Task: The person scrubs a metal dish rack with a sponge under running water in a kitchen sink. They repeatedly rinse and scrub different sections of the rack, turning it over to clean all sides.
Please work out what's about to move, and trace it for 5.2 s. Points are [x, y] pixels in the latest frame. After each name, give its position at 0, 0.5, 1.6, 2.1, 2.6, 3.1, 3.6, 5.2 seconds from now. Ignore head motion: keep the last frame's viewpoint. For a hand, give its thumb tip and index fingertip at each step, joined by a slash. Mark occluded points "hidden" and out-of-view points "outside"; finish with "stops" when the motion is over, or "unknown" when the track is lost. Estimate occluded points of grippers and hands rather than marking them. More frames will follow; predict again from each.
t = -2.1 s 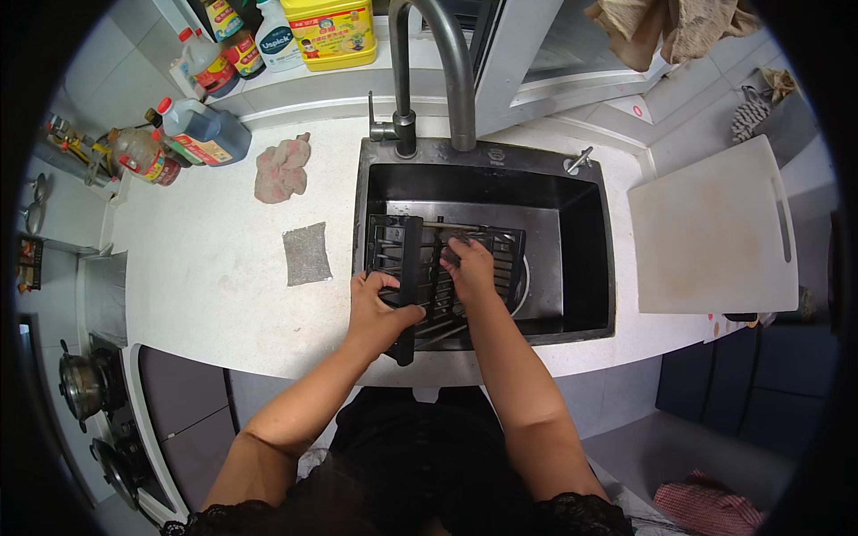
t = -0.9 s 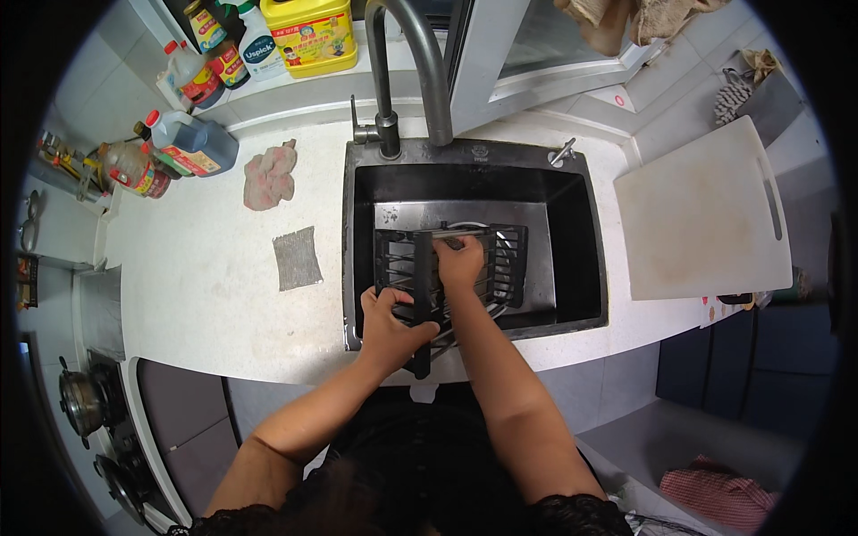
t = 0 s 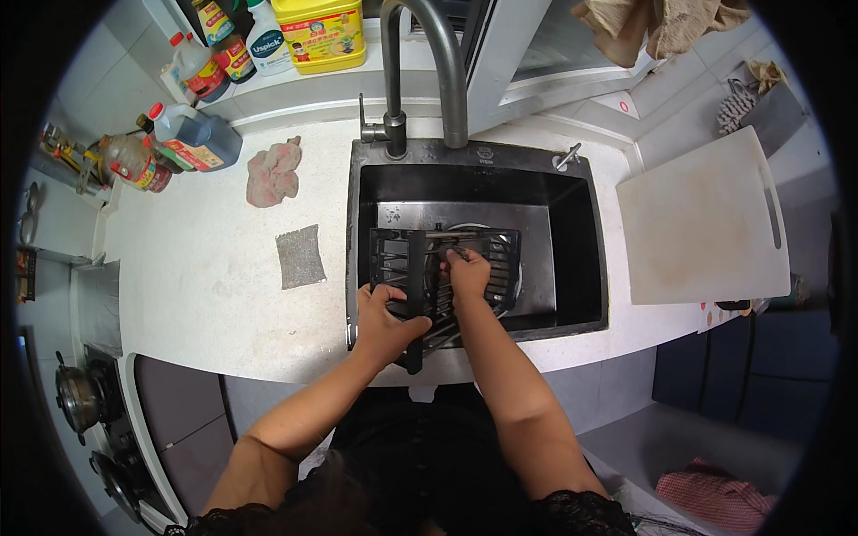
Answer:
small dark scrubbing sponge: [459, 253] [454, 247] [451, 265] [458, 262] [450, 265] [444, 280] [446, 282] [499, 272]
left hand: [423, 323]/[401, 300] [426, 321]/[406, 299] [428, 323]/[404, 300] [426, 328]/[403, 304] [426, 331]/[402, 307] [434, 335]/[411, 309] [432, 330]/[409, 305] [390, 324]/[378, 303]
right hand: [444, 248]/[448, 249] [441, 245]/[449, 245] [437, 268]/[449, 263] [443, 266]/[453, 263] [437, 269]/[449, 266] [431, 285]/[450, 282] [436, 287]/[449, 281] [489, 273]/[496, 269]

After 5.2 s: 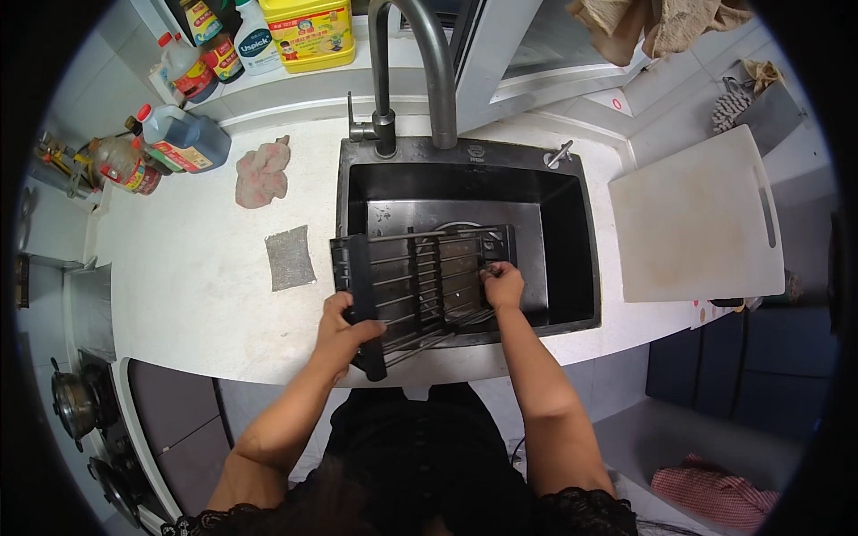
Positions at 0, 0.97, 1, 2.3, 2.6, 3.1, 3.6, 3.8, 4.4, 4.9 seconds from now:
black and metal dish rack: [422, 291] [410, 268] [409, 267] [406, 273] [408, 268] [405, 268] [404, 266] [406, 270] [403, 272] [399, 274]
small dark scrubbing sponge: [491, 271] [459, 248] [459, 247] hidden hidden [457, 255] [455, 260] [453, 263] [450, 269] [421, 290]
left hand: [381, 325]/[369, 304] [395, 313]/[374, 294] [394, 313]/[373, 294] [403, 331]/[378, 307] [406, 323]/[381, 301] [393, 313]/[369, 293] [392, 310]/[369, 292] [391, 314]/[370, 297] [379, 311]/[359, 295] [356, 309]/[345, 297]
right hand: [480, 272]/[488, 267] [454, 265]/[453, 260] [453, 264]/[453, 260] [459, 245]/[465, 249] [457, 244]/[465, 249] [454, 266]/[451, 258] [460, 277]/[459, 277] [463, 287]/[463, 286] [440, 273]/[437, 260] [426, 297]/[422, 285]

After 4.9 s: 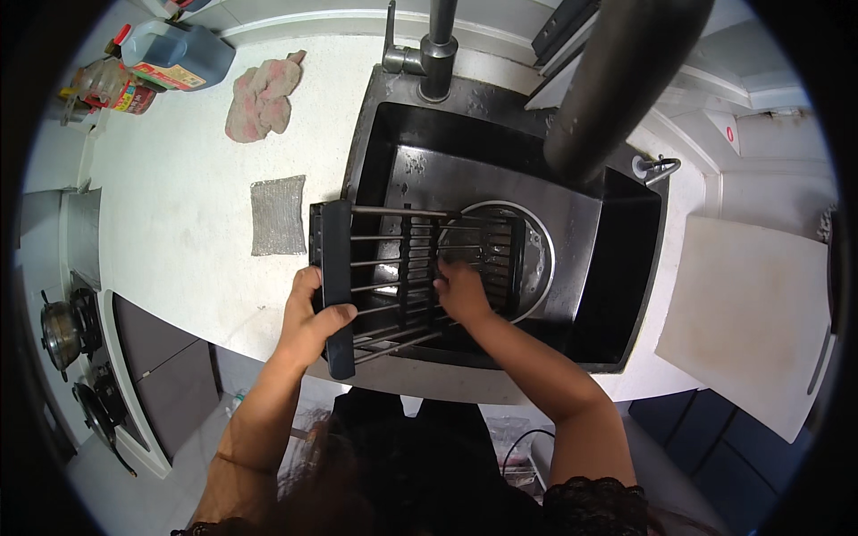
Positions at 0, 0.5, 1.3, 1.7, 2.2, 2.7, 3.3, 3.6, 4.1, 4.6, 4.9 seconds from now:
black and metal dish rack: [416, 273] [414, 275] [414, 277] [417, 274] [420, 271] [422, 270] [426, 273] [426, 272] [423, 273] [462, 248] [433, 229]
small dark scrubbing sponge: [440, 272] [475, 270] [457, 278] [436, 269] [433, 279] [430, 288] [411, 301] [414, 303] [416, 303] [469, 293] [503, 287]
left hand: [348, 314]/[339, 290] [339, 310]/[336, 285] [337, 309]/[335, 285] [338, 307]/[335, 283] [338, 308]/[337, 275] [339, 306]/[339, 277] [346, 306]/[343, 280] [348, 303]/[343, 283] [345, 305]/[342, 284] [355, 293]/[358, 243] [318, 280]/[323, 229]
right hand: [444, 283]/[442, 266] [466, 280]/[467, 265] [454, 278]/[455, 267] [442, 268]/[440, 258] [467, 267]/[470, 258] [422, 301]/[425, 287] [406, 311]/[414, 299] [410, 311]/[419, 303] [410, 312]/[421, 303] [457, 274]/[469, 269] [500, 289]/[503, 287]

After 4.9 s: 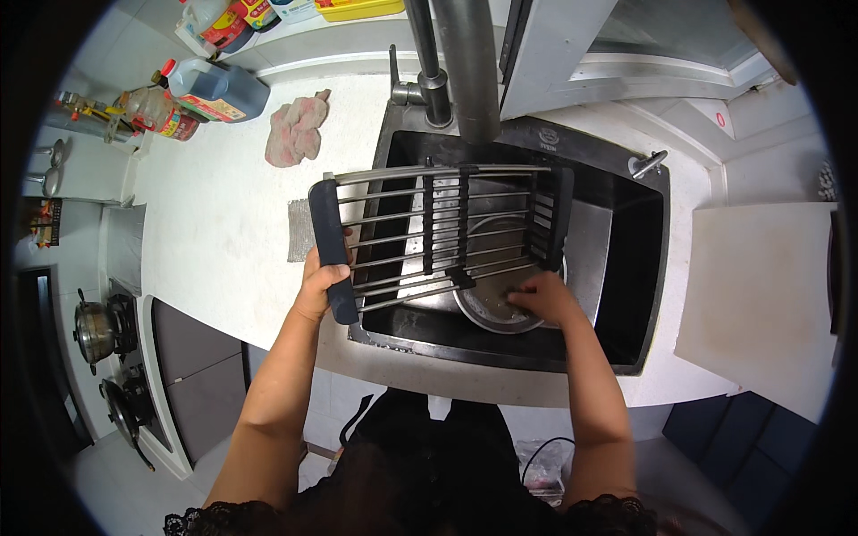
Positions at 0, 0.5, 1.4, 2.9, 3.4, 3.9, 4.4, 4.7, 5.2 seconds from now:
black and metal dish rack: [445, 232] [456, 241] [453, 232] [452, 234] [450, 236] [453, 237] [452, 244] [452, 240] [498, 240]
small dark scrubbing sponge: [517, 292] hidden hidden [473, 249] hidden hidden hidden hidden hidden
left hand: [345, 271]/[353, 233] [370, 290]/[370, 244] [363, 292]/[364, 241] [362, 283]/[362, 255] [367, 291]/[362, 243] [374, 310]/[370, 259] [373, 308]/[369, 256] [375, 306]/[372, 254] [413, 308]/[417, 254]
right hand: [514, 294]/[519, 293] [493, 300]/[486, 288] [515, 291]/[515, 284] [458, 251]/[469, 247] [520, 292]/[525, 283] [465, 288]/[453, 274] [524, 303]/[517, 299] [506, 306]/[495, 299] [460, 292]/[459, 292]

